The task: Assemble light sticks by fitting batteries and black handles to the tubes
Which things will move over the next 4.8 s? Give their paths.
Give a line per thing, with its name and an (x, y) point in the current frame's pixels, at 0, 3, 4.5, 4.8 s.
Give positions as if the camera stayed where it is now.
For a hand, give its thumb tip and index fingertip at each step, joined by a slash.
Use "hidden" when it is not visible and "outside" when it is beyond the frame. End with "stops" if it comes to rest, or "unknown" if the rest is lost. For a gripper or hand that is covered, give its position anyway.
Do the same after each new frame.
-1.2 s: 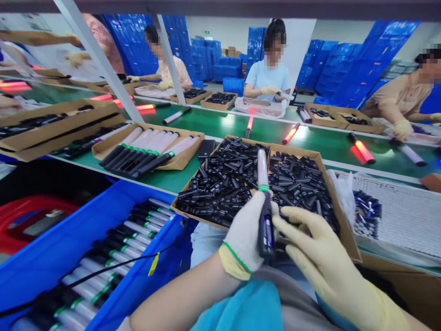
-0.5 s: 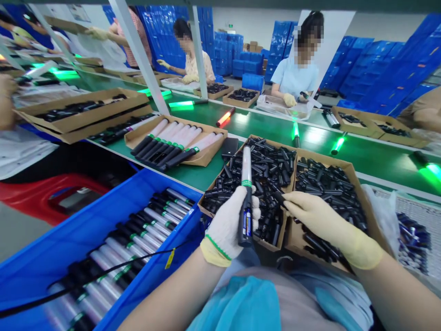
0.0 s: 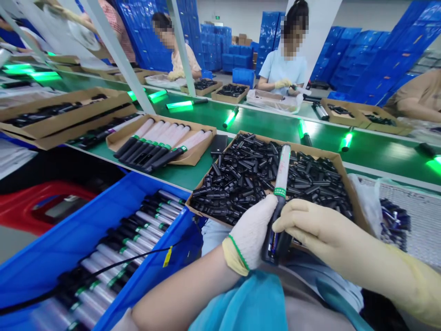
light stick with black handle: (179, 151) (315, 185) (309, 202) (331, 211)
left hand: (280, 196)/(285, 200) (320, 203)/(320, 202) (309, 204)/(314, 200) (330, 215)/(337, 220)

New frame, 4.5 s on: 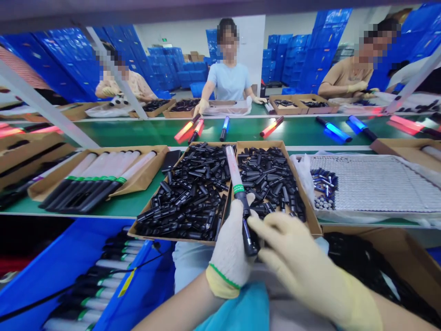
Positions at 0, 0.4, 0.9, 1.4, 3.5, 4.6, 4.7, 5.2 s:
light stick with black handle: (240, 197) (253, 200) (260, 200) hidden (218, 201) (189, 195) (195, 197) (205, 190)
black battery cover: hidden hidden hidden hidden hidden (191, 221) (197, 218) (210, 242)
small blue battery: hidden hidden (270, 234) (261, 231) (219, 242) (189, 233) (193, 235) hidden
left hand: (239, 199)/(250, 194) (253, 204)/(265, 205) (261, 201)/(270, 210) unknown
right hand: (268, 234)/(259, 214) (319, 185)/(321, 187) (277, 234)/(275, 234) (261, 243)/(262, 237) (230, 235)/(220, 218) (200, 232)/(192, 225) (205, 226)/(196, 212) (221, 229)/(216, 223)

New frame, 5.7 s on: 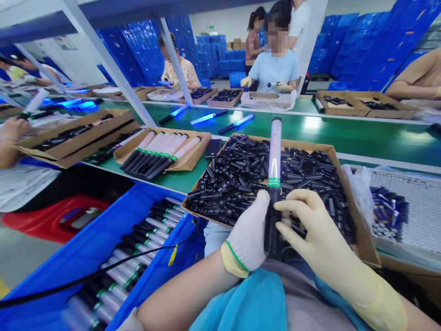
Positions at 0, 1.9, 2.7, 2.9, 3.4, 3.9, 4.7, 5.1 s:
light stick with black handle: (172, 158) (213, 140) (299, 205) (304, 212) (319, 228) (311, 228) (318, 185) (347, 193)
small blue battery: hidden hidden (334, 250) (334, 255) (343, 296) hidden hidden hidden
right hand: (283, 220)/(275, 207) (378, 207)/(379, 213) (340, 261)/(331, 244) (349, 274)/(334, 252) (356, 295)/(337, 286) (340, 314)/(314, 285) (319, 234)/(312, 206) (312, 223)/(304, 208)

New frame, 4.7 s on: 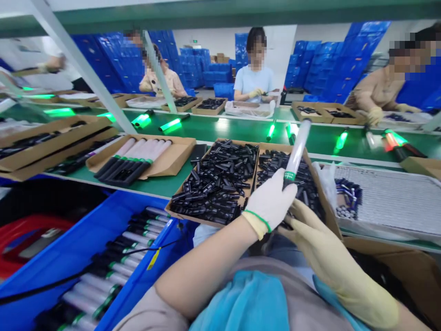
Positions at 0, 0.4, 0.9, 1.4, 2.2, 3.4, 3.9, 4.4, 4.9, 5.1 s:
light stick with black handle: (289, 178) (312, 183) (269, 180) (267, 191) (264, 191) (280, 205) (274, 197) (255, 185) (269, 201) (266, 200)
small blue battery: hidden hidden (288, 206) (277, 223) (261, 222) hidden hidden hidden hidden hidden
small blue battery: hidden hidden hidden hidden hidden hidden hidden hidden (302, 219) (285, 220)
left hand: (294, 188)/(294, 184) (309, 187)/(308, 178) (264, 180)/(280, 185) (263, 192)/(276, 198) (263, 192)/(273, 198) (279, 200)/(284, 207) (274, 193)/(280, 199) (254, 183)/(261, 189) (266, 196)/(273, 203) (265, 196)/(271, 205)
right hand: (290, 217)/(285, 196) (285, 209)/(280, 199) (298, 209)/(287, 204) (274, 225)/(274, 223) (337, 187)/(342, 188) (311, 246)/(282, 230) (336, 200)/(325, 191) (330, 181)/(336, 185) (304, 220)/(300, 203) (286, 219)/(285, 210)

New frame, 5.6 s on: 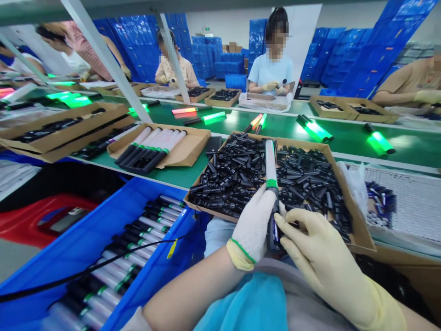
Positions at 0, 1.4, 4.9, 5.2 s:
light stick with black handle: (272, 192) (266, 184) hidden hidden
light stick with black handle: (164, 152) (164, 152) hidden (276, 170)
left hand: (275, 189)/(278, 194) (265, 186)/(271, 191) unknown
right hand: (288, 238)/(273, 218) (274, 217)/(272, 209) (369, 199)/(366, 196) (361, 191)/(364, 195)

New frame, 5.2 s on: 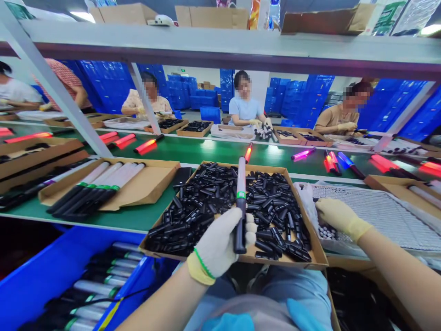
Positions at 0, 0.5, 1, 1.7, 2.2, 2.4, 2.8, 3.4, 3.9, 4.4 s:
light stick with black handle: (240, 202) (275, 224) (274, 228) (272, 217) (277, 227) (275, 224) (279, 224) (279, 226) (282, 231) (269, 229)
small blue battery: hidden (280, 257) (276, 266) (263, 260) (272, 267) hidden hidden hidden hidden hidden
small blue battery: hidden hidden hidden hidden hidden (316, 230) (284, 256) (270, 252) (277, 261) hidden
left hand: (241, 211)/(249, 215) (267, 228)/(283, 229) (265, 229)/(283, 234) (259, 223)/(270, 222) (269, 229)/(280, 231) (270, 226)/(280, 228) (274, 229)/(284, 231) (270, 224)/(285, 229) (274, 229)/(288, 234) (270, 231)/(281, 230)
right hand: (318, 210)/(321, 213) (291, 266)/(282, 263) (292, 273)/(280, 274) (333, 222)/(317, 221) (324, 211)/(323, 214) (316, 231)/(308, 221) (283, 258)/(278, 262) (330, 228)/(329, 235) (325, 221)/(323, 224) (282, 254)/(279, 255)

